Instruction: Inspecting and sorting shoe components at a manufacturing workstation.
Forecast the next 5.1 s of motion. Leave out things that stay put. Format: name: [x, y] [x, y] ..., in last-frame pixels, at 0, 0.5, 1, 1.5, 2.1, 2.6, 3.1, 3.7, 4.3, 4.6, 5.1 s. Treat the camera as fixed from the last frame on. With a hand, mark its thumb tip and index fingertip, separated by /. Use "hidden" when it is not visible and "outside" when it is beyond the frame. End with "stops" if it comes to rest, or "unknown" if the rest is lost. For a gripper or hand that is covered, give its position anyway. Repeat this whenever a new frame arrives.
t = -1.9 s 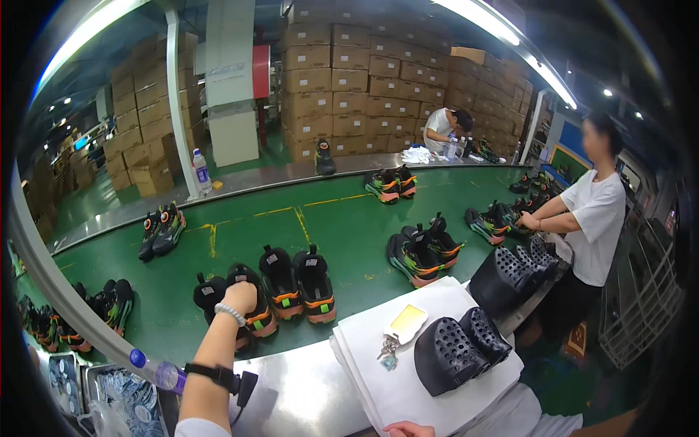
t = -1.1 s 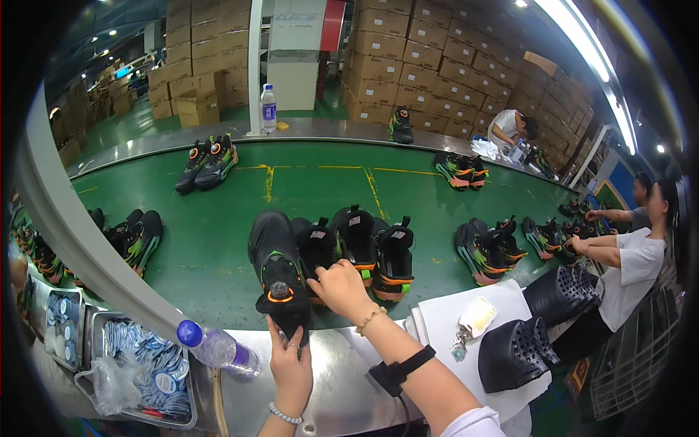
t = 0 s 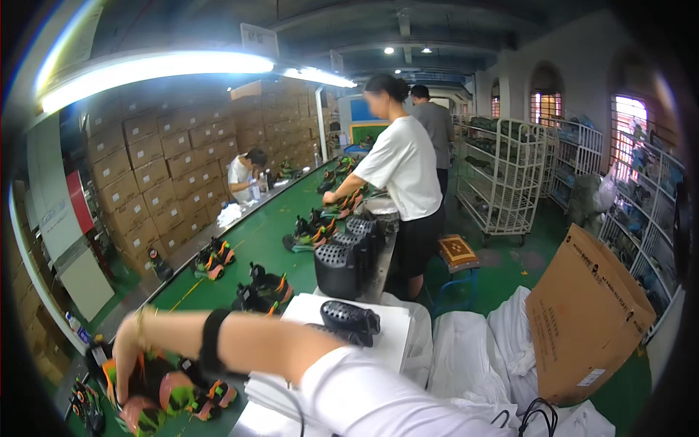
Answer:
black sneaker with orange and green trim: [122, 388] [422, 191] [441, 202] [423, 202] [419, 209] [409, 176] [321, 164] hidden hidden hidden hidden
black sneaker with orange and green trim: [166, 388] [452, 201] [450, 221] [441, 218] [440, 219] [433, 179] [338, 168] hidden hidden hidden hidden
black sneaker with orange and green trim: [197, 401] [197, 401] [177, 393] [195, 391] [210, 388] [220, 389] [223, 385] [221, 382] [221, 382] [213, 383] [215, 383]
black perforated plastic shoe insert: [331, 341] [331, 341] [331, 341] [331, 341] [331, 341] [331, 341] [331, 341] [332, 334] [216, 366] hidden hidden
left hand: outside [231, 348]/[226, 334] [175, 383]/[171, 382] [186, 400]/[185, 396] [213, 387]/[211, 388] [233, 388]/[231, 389] [241, 391]/[242, 395] [233, 377]/[229, 381] [223, 403]/[210, 398] [252, 396]/[234, 388] [251, 398]/[233, 390]
right hand: [129, 403]/[139, 391] [417, 203]/[418, 200] [433, 205]/[433, 208] [417, 221]/[430, 220] [425, 213]/[427, 210] [418, 173]/[424, 165] [392, 297]/[384, 284] [349, 346]/[371, 326] [223, 373]/[238, 358] [216, 380]/[225, 368] [223, 383]/[226, 377]

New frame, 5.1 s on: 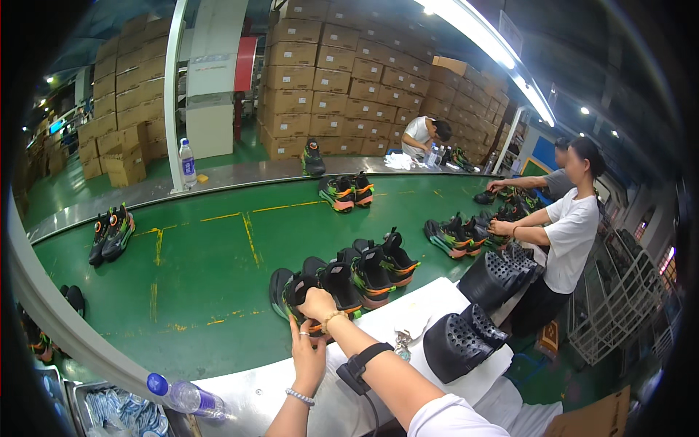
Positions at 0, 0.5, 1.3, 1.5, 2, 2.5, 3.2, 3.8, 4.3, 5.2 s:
black sneaker with orange and green trim: [293, 299] [292, 294] [260, 302] stops
black sneaker with orange and green trim: [336, 282] [336, 282] [285, 293] [289, 299] [289, 303] [309, 305] [304, 302] [284, 291] [290, 297] [290, 297]
black sneaker with orange and green trim: [369, 273] [369, 273] [369, 273] [369, 273] [369, 273] [369, 273] [369, 273] [369, 273] [369, 273] [313, 283]
black perforated plastic shoe insert: [485, 324] [485, 324] [477, 324] [479, 327] [519, 301] [434, 267] hidden hidden hidden hidden
black perforated plastic shoe insert: [461, 334] [461, 334] [461, 334] [461, 334] [461, 334] [461, 334] [461, 334] [461, 334] [461, 334] [474, 328]
left hand: [322, 339]/[311, 321] [312, 329]/[301, 317] [310, 301]/[307, 300] [299, 301]/[297, 298] [292, 309]/[289, 309] [299, 310]/[296, 309] [335, 336]/[321, 323] [303, 328]/[293, 314] [379, 372]/[365, 327] [317, 288]/[312, 283]
right hand: [301, 305]/[307, 301] [288, 301]/[292, 298] [487, 351]/[501, 334] [479, 350]/[495, 329] [511, 332]/[528, 313] [445, 300]/[452, 278] [314, 315]/[321, 304] [289, 297]/[296, 295] [361, 359]/[359, 357] [474, 348]/[486, 328]

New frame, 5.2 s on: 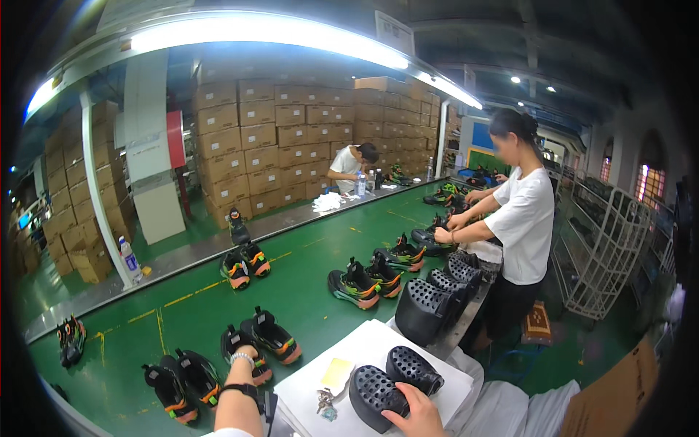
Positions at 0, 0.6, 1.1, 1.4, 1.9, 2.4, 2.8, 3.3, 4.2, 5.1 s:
black sneaker with orange and green trim: [245, 354] [245, 368] [250, 368] [241, 372] [241, 368] [239, 369] [221, 366] [252, 337] hidden [202, 377]
black sneaker with orange and green trim: [273, 336] [273, 336] [273, 336] [273, 336] [273, 336] [273, 336] [273, 336] [260, 344] [239, 356] [233, 373]
black perforated plastic shoe insert: [379, 391] [385, 382] [373, 358] [264, 379] hidden hidden hidden hidden hidden hidden
black perforated plastic shoe insert: [415, 368] [415, 368] [415, 368] [415, 368] [415, 368] [415, 368] [415, 368] [417, 359] [415, 360] [499, 350]
left hand: [251, 357]/[247, 353] [250, 381]/[250, 381] [261, 379]/[261, 381] [229, 383]/[231, 374] [266, 399]/[245, 384] [261, 402]/[249, 389] [237, 390]/[223, 380] [276, 347]/[265, 346] [264, 347]/[261, 347] [236, 377]/[236, 378]
right hand: [385, 412]/[399, 386] [388, 405]/[417, 392] [375, 388]/[404, 371] [269, 383]/[289, 369] [246, 373]/[254, 369] [245, 374]/[251, 370] [227, 397]/[230, 395] [424, 375]/[436, 358] [417, 380]/[433, 357] [491, 377]/[507, 361]

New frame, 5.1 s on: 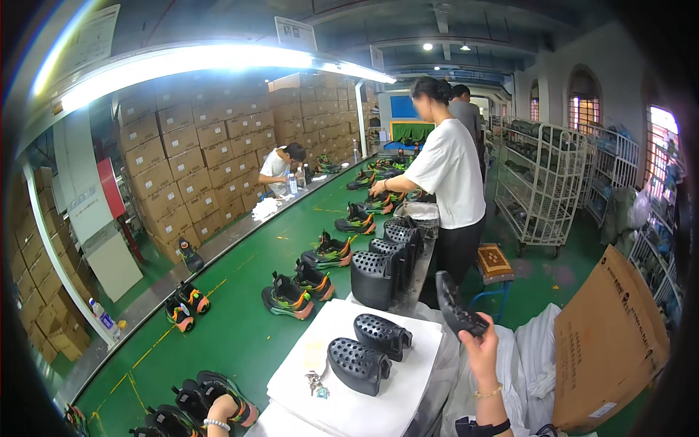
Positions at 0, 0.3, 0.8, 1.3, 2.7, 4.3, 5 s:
black sneaker with orange and green trim: [227, 398] [231, 399] [225, 394] [227, 393] [224, 401] [211, 398] [211, 398]
black sneaker with orange and green trim: [287, 299] [287, 299] [287, 299] [287, 299] [287, 299] [254, 375] [252, 378]
black sneaker with orange and green trim: [311, 281] [311, 281] [311, 281] [311, 281] [311, 281] [262, 348] [264, 355]
black perforated plastic shoe insert: [459, 306] [448, 293] [224, 389] hidden hidden hidden hidden
left hand: [232, 401]/[232, 402] [235, 419]/[235, 419] [241, 415]/[227, 407] [252, 413]/[238, 406] [259, 432]/[250, 425] [229, 409]/[224, 405] [260, 376]/[257, 375]
right hand: [458, 333]/[471, 314] [451, 323]/[462, 303] [228, 398]/[237, 382] [231, 396]/[233, 392] [229, 363]/[234, 363] [249, 363]/[252, 342] [394, 346]/[397, 324]

